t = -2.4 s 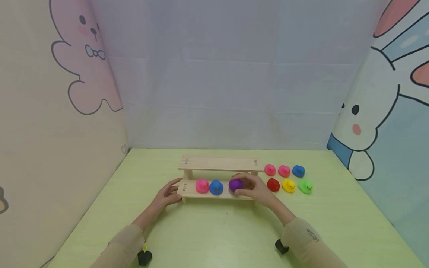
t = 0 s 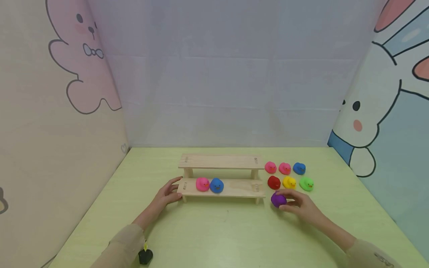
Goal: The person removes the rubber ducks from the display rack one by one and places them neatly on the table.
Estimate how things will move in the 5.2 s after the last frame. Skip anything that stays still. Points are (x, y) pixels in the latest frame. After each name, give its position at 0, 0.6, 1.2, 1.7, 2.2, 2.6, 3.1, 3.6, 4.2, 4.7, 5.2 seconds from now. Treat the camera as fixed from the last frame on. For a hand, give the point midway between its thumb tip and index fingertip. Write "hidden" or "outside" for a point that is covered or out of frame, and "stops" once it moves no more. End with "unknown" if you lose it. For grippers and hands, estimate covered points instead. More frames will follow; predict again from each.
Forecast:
right hand: (276, 199) (277, 204) (277, 204) (277, 203) (277, 203) (277, 203) (277, 203) (276, 196) (260, 173) (236, 175) (218, 181)

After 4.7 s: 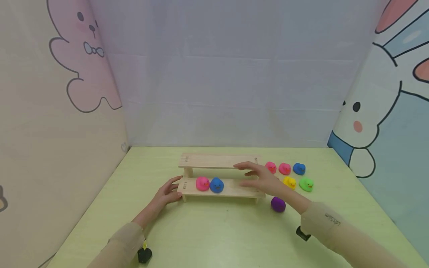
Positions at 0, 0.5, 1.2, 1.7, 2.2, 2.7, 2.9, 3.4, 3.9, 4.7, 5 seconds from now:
right hand: (236, 175) (219, 181) (213, 185) (214, 185) (214, 186) (215, 185) (215, 185) (215, 184) (215, 185) (215, 185) (222, 187)

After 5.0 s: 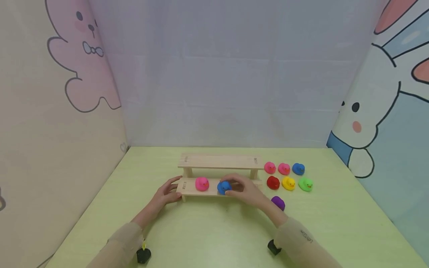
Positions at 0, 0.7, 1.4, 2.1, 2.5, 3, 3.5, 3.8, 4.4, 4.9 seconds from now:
blue rubber duck: (224, 188) (250, 191) (259, 192) (277, 190) (290, 190) (297, 196) (297, 201) stops
right hand: (222, 187) (247, 191) (258, 192) (274, 189) (287, 189) (295, 195) (295, 200) stops

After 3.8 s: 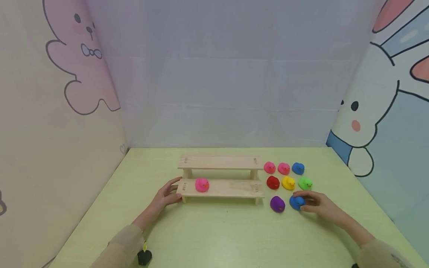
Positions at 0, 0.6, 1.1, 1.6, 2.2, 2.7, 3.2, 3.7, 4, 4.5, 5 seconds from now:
right hand: (295, 200) (294, 200) (294, 200) (294, 199) (294, 200) (295, 202) (295, 202) (288, 184) (279, 173) (255, 166) (225, 164)

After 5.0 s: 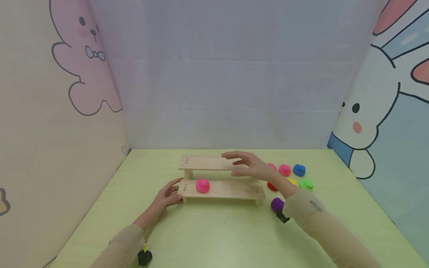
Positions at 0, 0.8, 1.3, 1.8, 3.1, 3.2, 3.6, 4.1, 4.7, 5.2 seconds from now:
right hand: (226, 165) (200, 181) (201, 184) stops

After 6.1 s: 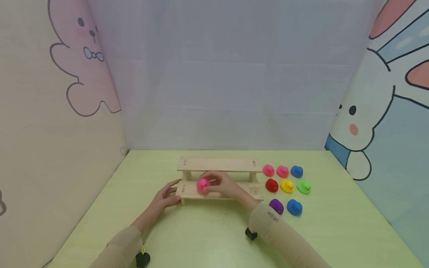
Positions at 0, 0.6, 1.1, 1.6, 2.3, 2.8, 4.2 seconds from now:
pink rubber duck: (204, 185) (204, 186) (204, 185) (212, 191) (272, 184) (299, 189) (314, 205)
right hand: (200, 185) (200, 184) (200, 184) (209, 190) (271, 183) (298, 188) (312, 204)

